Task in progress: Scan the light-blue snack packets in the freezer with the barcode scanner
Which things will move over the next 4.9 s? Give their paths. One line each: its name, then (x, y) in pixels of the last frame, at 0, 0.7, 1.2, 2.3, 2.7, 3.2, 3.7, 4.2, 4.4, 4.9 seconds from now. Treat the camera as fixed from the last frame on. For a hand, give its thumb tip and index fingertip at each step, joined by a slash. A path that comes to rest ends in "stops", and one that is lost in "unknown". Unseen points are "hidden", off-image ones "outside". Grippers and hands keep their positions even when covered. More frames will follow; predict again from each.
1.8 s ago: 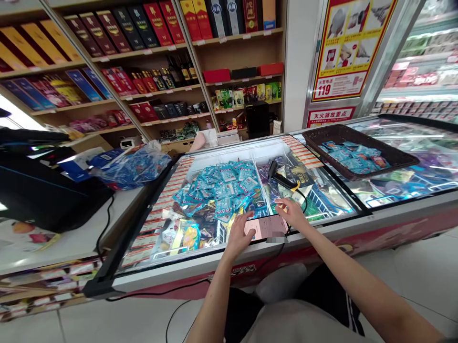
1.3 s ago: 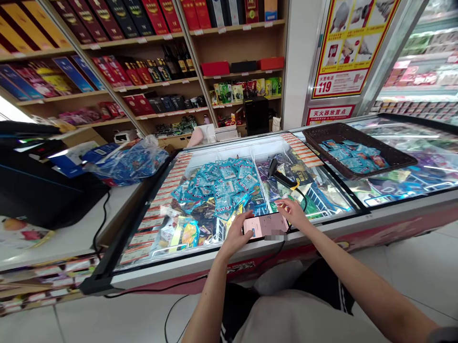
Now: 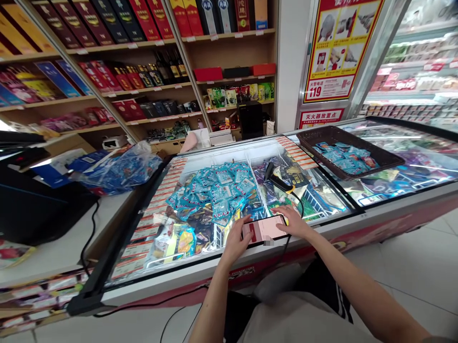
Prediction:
left hand: (249, 234)/(252, 216) (256, 232)/(249, 212) (246, 227)/(241, 213) (217, 211)/(213, 197) (216, 208)/(208, 196) (221, 201)/(207, 190) (213, 200)/(205, 194) (236, 198)/(234, 206) (238, 199)/(238, 211) (245, 203)/(243, 213)
right hand: (279, 225)/(272, 211) (280, 218)/(274, 207) (284, 215)/(277, 208) (221, 190)/(225, 178) (217, 192)/(216, 181) (222, 191)/(224, 177) (253, 180)/(253, 198) (261, 187)/(265, 203) (263, 188)/(267, 205) (269, 189)/(268, 205)

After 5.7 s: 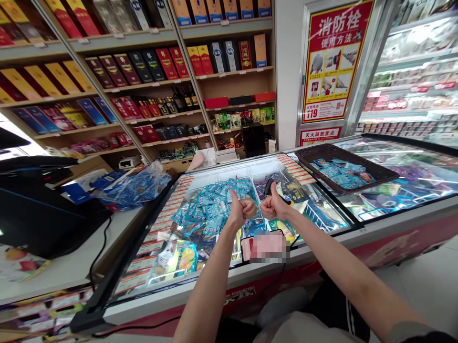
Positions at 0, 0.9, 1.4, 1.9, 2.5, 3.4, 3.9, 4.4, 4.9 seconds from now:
black handheld barcode scanner: (273, 190) (273, 194) (234, 191) (222, 189) (244, 191) (250, 199) (251, 199) (250, 199) (254, 193)
light-blue snack packet: hidden hidden hidden (238, 213) (262, 186) (264, 186) (264, 188) (264, 188) (270, 186)
left hand: (231, 191)/(243, 209) (254, 201)/(257, 208) (242, 194)/(241, 194) (227, 196)/(224, 199) (242, 199)/(241, 196) (245, 206)/(245, 203) (246, 206)/(245, 203) (246, 206)/(245, 203) (250, 201)/(248, 196)
right hand: (272, 185)/(271, 206) (274, 206)/(280, 197) (241, 213)/(242, 199) (239, 223)/(244, 205) (266, 189)/(268, 185) (269, 189)/(270, 185) (269, 190)/(270, 186) (269, 191)/(271, 185) (274, 189)/(276, 183)

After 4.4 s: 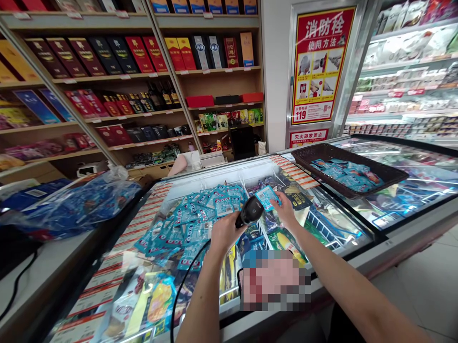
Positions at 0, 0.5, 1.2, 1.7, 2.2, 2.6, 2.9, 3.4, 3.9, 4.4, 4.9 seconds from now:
black handheld barcode scanner: (249, 212) (253, 204) (237, 201) (233, 199) (232, 199) (238, 202) (248, 207) (250, 208) (250, 209) (251, 210) (244, 206)
light-blue snack packet: (268, 198) (274, 194) (281, 195) (282, 197) (282, 197) (282, 197) hidden hidden hidden hidden hidden
light-blue snack packet: hidden hidden hidden hidden (245, 201) (263, 191) (271, 192) (270, 193) (269, 194) (275, 193) (283, 195)
left hand: (245, 224)/(242, 220) (249, 216)/(246, 208) (232, 213)/(230, 204) (230, 212)/(227, 204) (229, 211)/(226, 204) (234, 214)/(231, 207) (242, 219)/(241, 210) (246, 220)/(243, 212) (245, 220)/(243, 212) (244, 222)/(244, 211) (237, 218)/(237, 207)
right hand: (272, 200)/(273, 192) (277, 197)/(279, 190) (273, 198)/(277, 190) (240, 208)/(242, 198) (242, 208)/(246, 196) (266, 193)/(267, 190) (274, 196)/(274, 192) unknown

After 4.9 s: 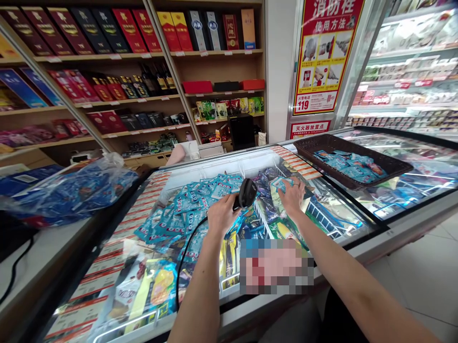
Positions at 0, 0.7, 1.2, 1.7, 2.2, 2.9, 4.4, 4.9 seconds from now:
black handheld barcode scanner: (245, 194) (241, 193) (242, 194) (242, 194) (247, 197) (248, 198) (235, 192) (233, 191)
light-blue snack packet: hidden hidden (260, 193) (266, 182) (265, 182) (265, 183) (293, 180) (296, 182)
left hand: (239, 207)/(238, 196) (235, 205)/(232, 195) (236, 205)/(234, 196) (236, 206)/(235, 197) (240, 208)/(239, 199) (241, 209)/(240, 201) (231, 204)/(228, 195) (229, 203)/(227, 195)
right hand: (281, 189)/(285, 181) (254, 198)/(253, 188) (260, 200)/(263, 187) (272, 186)/(276, 189) (271, 187)/(274, 188) (271, 187)/(273, 188) (274, 188)/(274, 189) (251, 215)/(244, 210)

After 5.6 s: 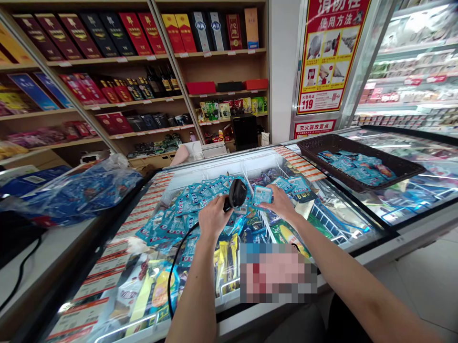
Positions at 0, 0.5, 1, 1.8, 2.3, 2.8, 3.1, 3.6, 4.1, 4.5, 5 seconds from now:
black handheld barcode scanner: (236, 194) (243, 198) (248, 201) (248, 201) (247, 200) (244, 199) (238, 197) (235, 195) (235, 195) (241, 198) (246, 202)
light-blue snack packet: (263, 195) (268, 188) (268, 187) (268, 187) (274, 186) (280, 184) (282, 181) stops
light-blue snack packet: hidden hidden hidden hidden hidden hidden hidden hidden (254, 201) (268, 191) (267, 187)
left hand: (231, 206)/(228, 197) (237, 210)/(236, 199) (241, 212)/(241, 203) (241, 212)/(240, 203) (239, 212)/(239, 202) (237, 209)/(236, 199) (233, 207)/(231, 199) (231, 207)/(228, 197) (230, 208)/(228, 198) (235, 210)/(233, 201) (238, 212)/(238, 203)
right hand: (261, 205)/(266, 188) (274, 190)/(273, 182) stops

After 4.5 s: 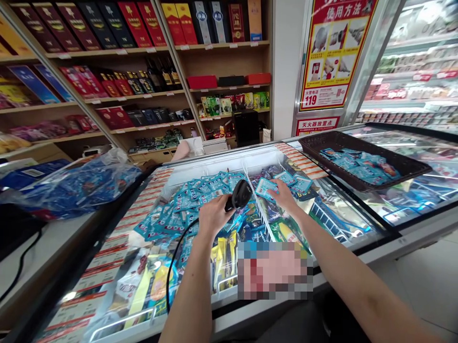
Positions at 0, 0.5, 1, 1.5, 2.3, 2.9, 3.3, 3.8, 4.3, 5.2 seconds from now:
black handheld barcode scanner: (240, 195) (244, 199) (245, 198) (242, 197) (228, 189) (214, 187) (212, 188) (220, 189) (224, 190) (245, 198)
light-blue snack packet: (267, 189) (266, 184) (266, 185) (270, 183) (280, 178) (280, 178) (280, 178) (280, 178) (280, 178) hidden
light-blue snack packet: hidden hidden hidden hidden hidden hidden (246, 189) (254, 192) (253, 196) hidden
left hand: (233, 207)/(232, 198) (236, 209)/(236, 200) (237, 209)/(237, 199) (235, 208)/(234, 198) (225, 202)/(220, 194) (213, 199)/(208, 192) (212, 200)/(206, 193) (218, 202)/(213, 195) (221, 203)/(216, 195) (237, 208)/(237, 199)
right hand: (268, 190)/(269, 182) (273, 185)/(273, 179) (273, 186)/(272, 180) (277, 185)/(277, 177) (277, 189)/(275, 184) (254, 198)/(249, 187) (248, 197)/(248, 194) (265, 191)/(265, 187) (256, 197)/(258, 189) unknown

